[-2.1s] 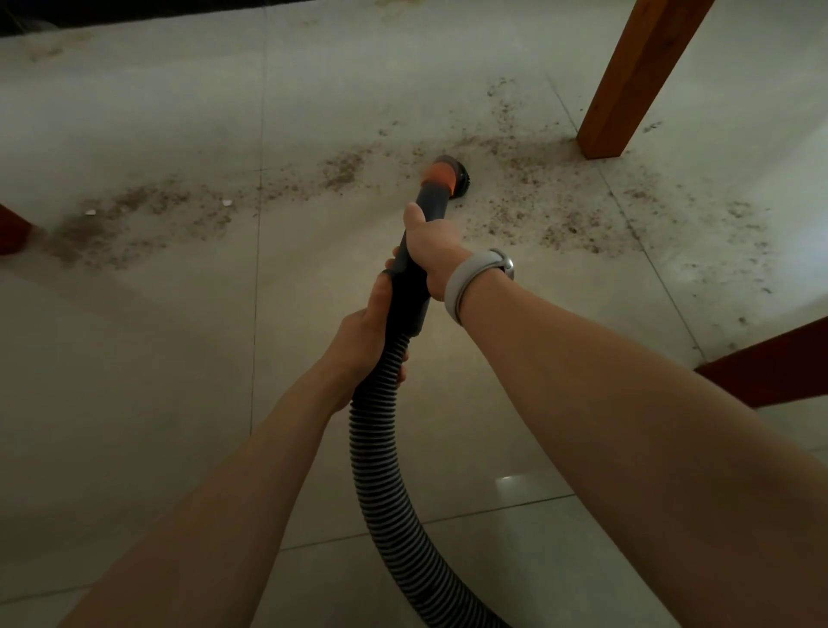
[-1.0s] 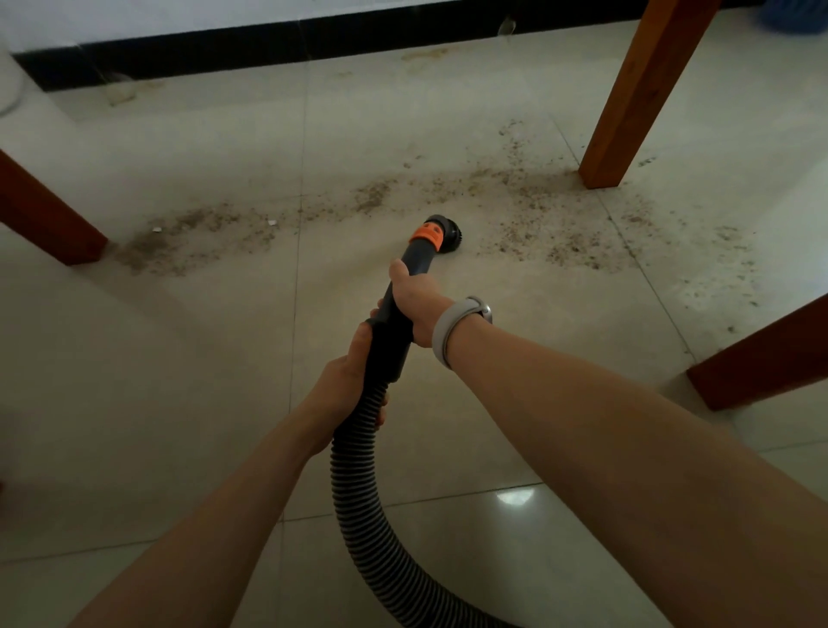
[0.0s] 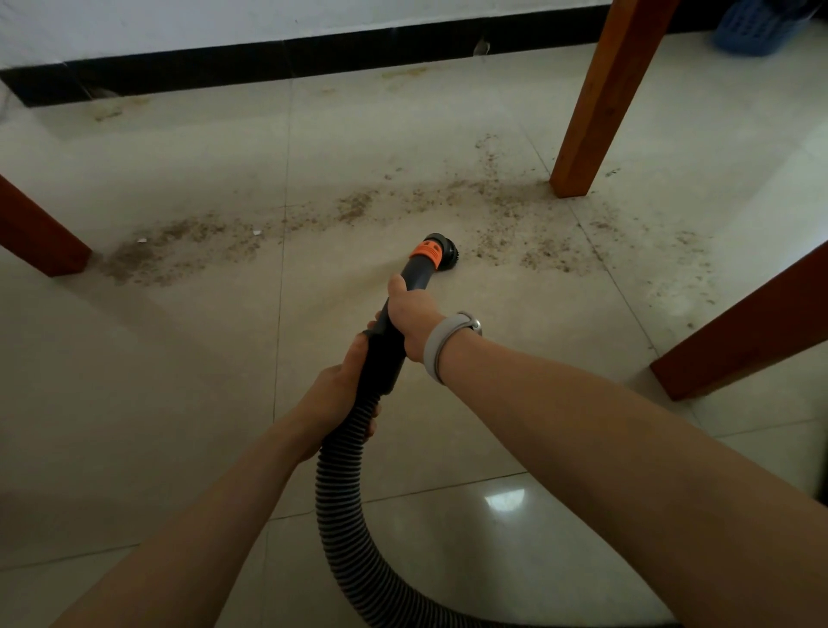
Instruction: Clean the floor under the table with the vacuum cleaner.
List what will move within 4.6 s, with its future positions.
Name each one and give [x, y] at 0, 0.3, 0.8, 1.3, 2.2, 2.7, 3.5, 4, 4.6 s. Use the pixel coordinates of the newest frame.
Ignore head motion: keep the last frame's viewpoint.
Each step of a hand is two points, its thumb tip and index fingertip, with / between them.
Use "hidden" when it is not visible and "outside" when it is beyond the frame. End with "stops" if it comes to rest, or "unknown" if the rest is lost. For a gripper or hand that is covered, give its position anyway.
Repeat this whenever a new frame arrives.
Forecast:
black vacuum hose wand with orange collar and brush nozzle: [399, 304] [414, 305] [454, 299] [484, 300] [549, 300] [544, 292] [578, 289] [578, 270] [543, 279]
left hand: [371, 332]/[389, 390] [390, 336]/[412, 396] [431, 328]/[445, 388] [462, 326]/[471, 385] [526, 321]/[520, 381] [514, 297]/[508, 362] [559, 308]/[546, 365] [555, 294]/[555, 351] [512, 299]/[511, 359]
right hand: [389, 278]/[383, 305] [401, 276]/[398, 308] [445, 273]/[436, 300] [477, 275]/[467, 299] [543, 274]/[530, 299] [546, 258]/[534, 285] [572, 265]/[555, 291] [562, 251]/[555, 275] [533, 254]/[521, 281]

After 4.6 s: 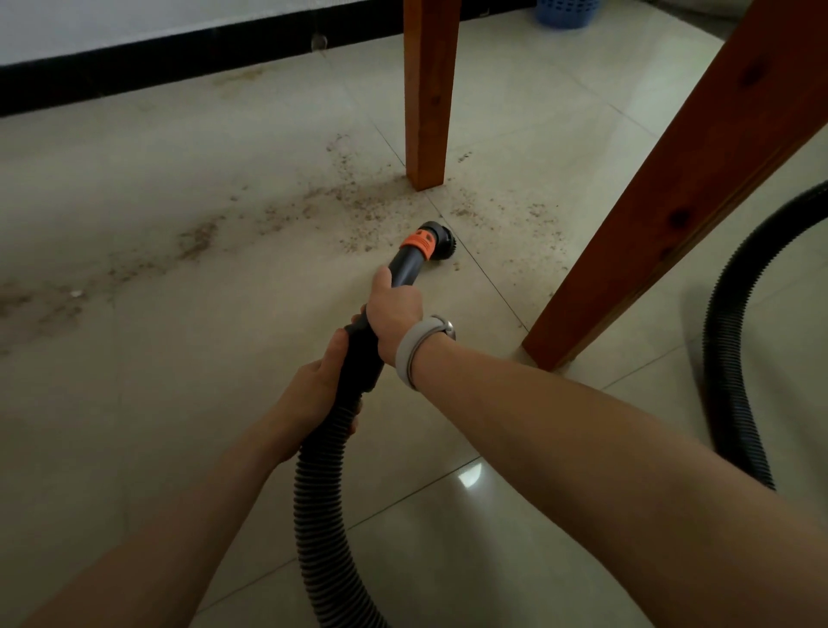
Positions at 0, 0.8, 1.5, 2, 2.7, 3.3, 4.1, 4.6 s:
black vacuum hose wand with orange collar and brush nozzle: [387, 293] [389, 311] [444, 309] [435, 308] [377, 305] [351, 304] [288, 329] [396, 298]
left hand: [348, 327]/[367, 387] [342, 348]/[358, 407] [413, 365]/[407, 395] [404, 361]/[398, 390] [350, 369]/[350, 398] [327, 371]/[332, 398] [253, 398]/[293, 441] [358, 352]/[374, 396]
right hand: [374, 267]/[375, 294] [380, 287]/[380, 315] [438, 290]/[422, 321] [428, 288]/[411, 319] [376, 292]/[362, 323] [350, 292]/[338, 323] [276, 312]/[273, 342] [392, 279]/[381, 308]

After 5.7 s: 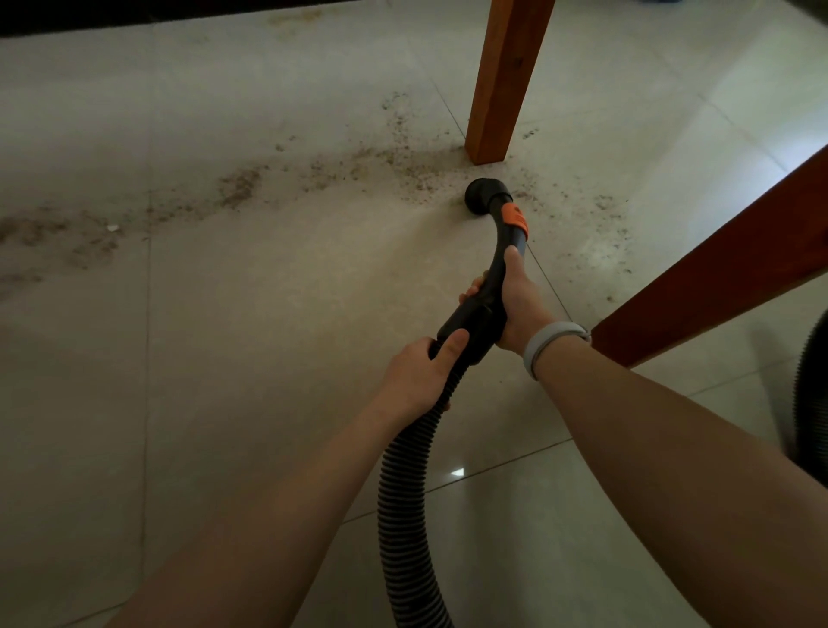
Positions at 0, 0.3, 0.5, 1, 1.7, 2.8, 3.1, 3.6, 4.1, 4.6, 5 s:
black vacuum hose wand with orange collar and brush nozzle: [501, 262] [490, 263] [478, 265] [438, 267] [382, 273] [437, 278] [460, 293] [476, 352] [443, 392] [488, 481] [434, 481]
left hand: [465, 326]/[452, 362] [454, 329]/[444, 365] [441, 331]/[434, 368] [402, 341]/[397, 379] [342, 358]/[348, 392] [382, 350]/[383, 382] [403, 365]/[392, 361] [378, 397]/[376, 424] [355, 426]/[346, 438] [384, 523]/[343, 547] [336, 576]/[295, 599]
right hand: [498, 248]/[476, 277] [487, 250]/[467, 279] [474, 251]/[455, 281] [431, 256]/[419, 285] [363, 272]/[366, 294] [425, 263]/[435, 289] [437, 286]/[450, 304] [454, 339]/[465, 364] [421, 379]/[428, 401] [466, 451]/[458, 465] [412, 452]/[409, 471]

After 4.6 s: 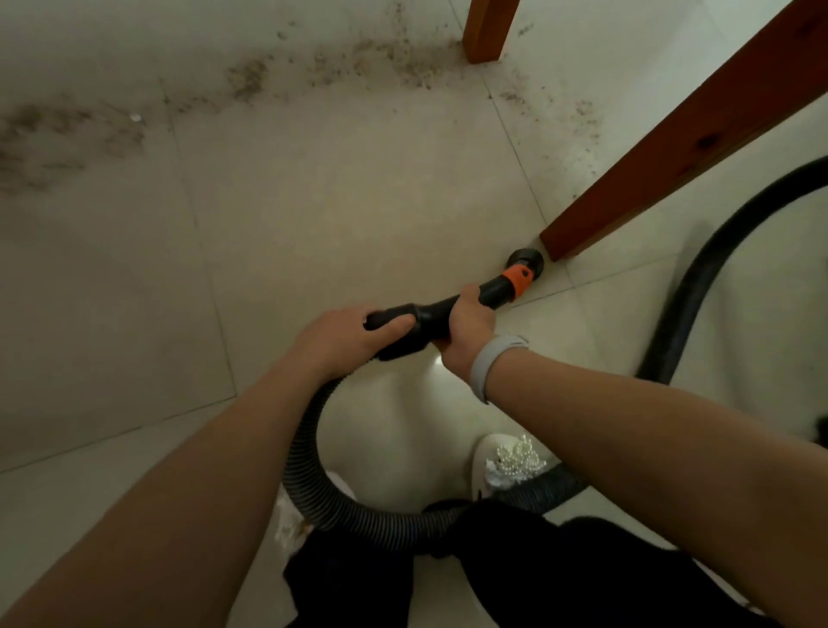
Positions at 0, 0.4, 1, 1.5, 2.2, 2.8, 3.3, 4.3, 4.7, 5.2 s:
black vacuum hose wand with orange collar and brush nozzle: [474, 302] [442, 295] [556, 401] [539, 407] [502, 499] [448, 598] outside hidden hidden hidden
left hand: [414, 316]/[388, 333] [393, 332]/[366, 353] [515, 451]/[475, 457] [495, 477]/[466, 486] [450, 589]/[419, 593] outside outside unknown
right hand: [460, 288]/[452, 303] [428, 282]/[423, 299] [542, 387]/[529, 402] [515, 399]/[509, 411] [482, 481]/[479, 493] [434, 564]/[428, 585] outside unknown

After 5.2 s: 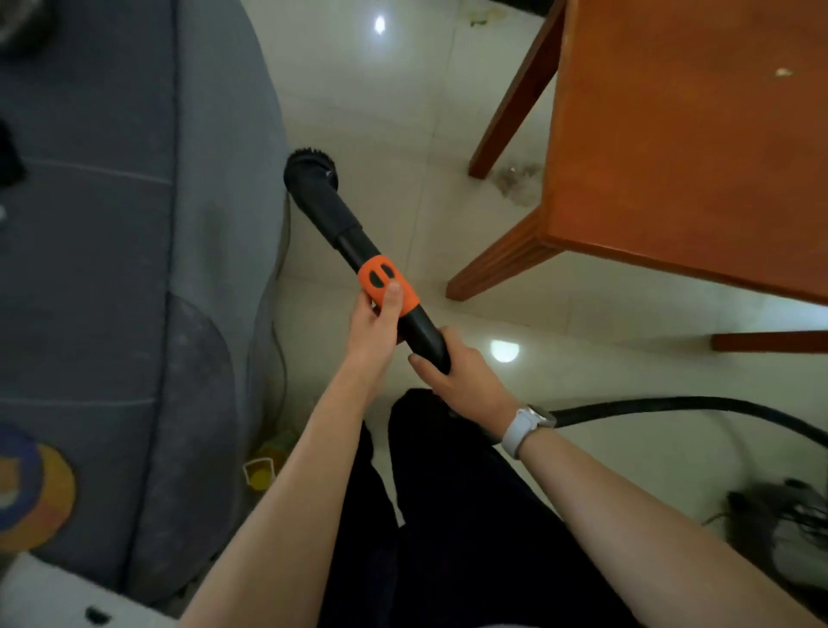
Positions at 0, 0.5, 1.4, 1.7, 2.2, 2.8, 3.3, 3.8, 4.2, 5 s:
black vacuum hose wand with orange collar and brush nozzle: [422, 334] [443, 136] outside outside outside [415, 56] [390, 154] [373, 175] [374, 195] [358, 230]
left hand: [393, 280]/[393, 276] [441, 70]/[444, 82] outside outside outside [440, 44]/[432, 61] [407, 153]/[398, 161] [389, 172]/[379, 179] [392, 196]/[384, 201] [375, 200]/[384, 208]
right hand: [408, 355]/[423, 345] [423, 147]/[439, 158] outside outside outside [410, 42]/[406, 64] [387, 144]/[380, 154] [373, 163]/[365, 172] [374, 185]/[366, 192] [361, 223]/[350, 229]

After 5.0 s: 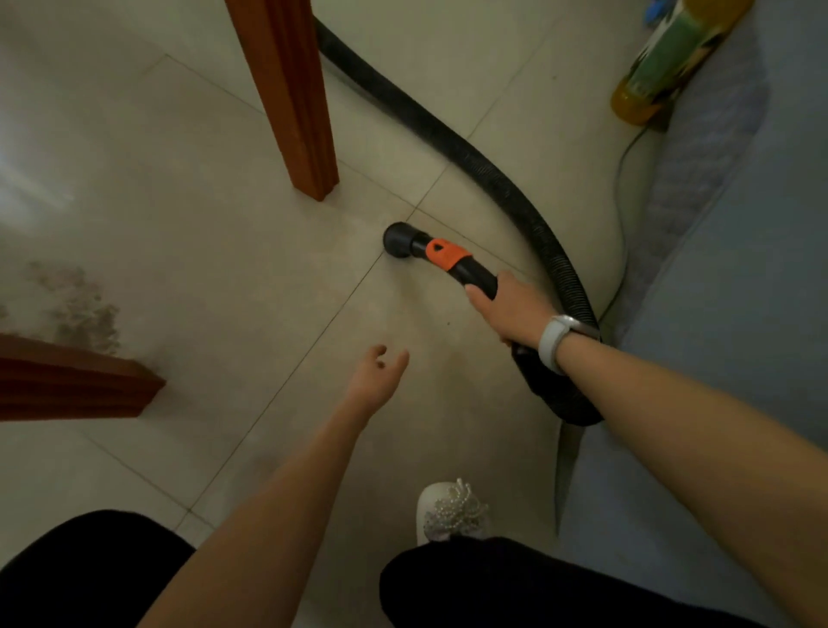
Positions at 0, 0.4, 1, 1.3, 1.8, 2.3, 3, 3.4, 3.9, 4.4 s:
black vacuum hose wand with orange collar and brush nozzle: [476, 276] [475, 311] [410, 383] [371, 378] [372, 371] [423, 330] [463, 244] [487, 176] [515, 157] [549, 177]
left hand: [407, 349]/[385, 346] [399, 369]/[378, 360] [405, 324]/[401, 320] [389, 304]/[390, 309] [391, 302]/[388, 308] [383, 298]/[396, 312] [390, 267]/[380, 208] [429, 201]/[424, 191] [482, 200]/[474, 204] [416, 254]/[401, 242]
right hand: [466, 287]/[487, 294] [467, 324]/[487, 329] [435, 372]/[435, 405] [480, 377]/[496, 333] [481, 351]/[499, 309] [426, 312]/[425, 292] [484, 251]/[458, 213] [502, 184]/[500, 151] [497, 154]/[513, 158] [535, 166]/[544, 174]

